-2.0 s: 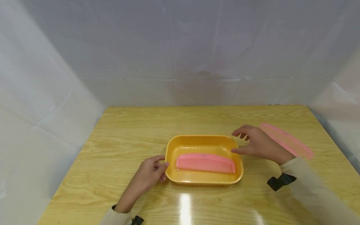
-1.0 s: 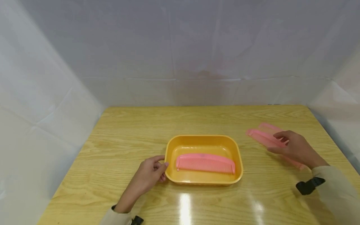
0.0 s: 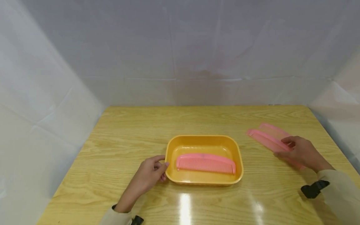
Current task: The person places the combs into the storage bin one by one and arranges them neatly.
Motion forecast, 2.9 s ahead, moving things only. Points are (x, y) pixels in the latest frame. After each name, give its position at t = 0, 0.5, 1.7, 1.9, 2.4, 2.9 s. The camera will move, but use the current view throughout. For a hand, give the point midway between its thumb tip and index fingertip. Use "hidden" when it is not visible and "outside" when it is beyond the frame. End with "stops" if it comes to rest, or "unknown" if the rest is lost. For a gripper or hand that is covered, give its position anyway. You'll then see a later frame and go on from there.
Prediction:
pink plastic comb: (277, 148) (277, 148) (267, 143) (263, 141) (251, 138) hidden
right hand: (270, 146) (270, 146) (256, 141) (252, 140) (243, 139) unknown

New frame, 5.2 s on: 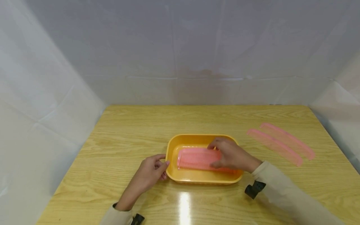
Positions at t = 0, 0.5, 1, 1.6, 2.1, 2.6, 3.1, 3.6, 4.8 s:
right hand: (203, 156) (203, 159) (203, 158) (214, 149) (230, 142) (250, 141) (263, 142) (265, 144) (262, 146)

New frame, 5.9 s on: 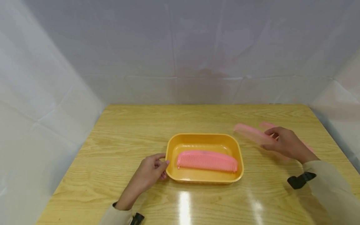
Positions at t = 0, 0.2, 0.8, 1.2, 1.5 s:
pink plastic comb: (264, 140) (261, 139) (250, 137) (241, 136) hidden
right hand: (255, 139) (252, 138) (243, 137) (235, 137) unknown

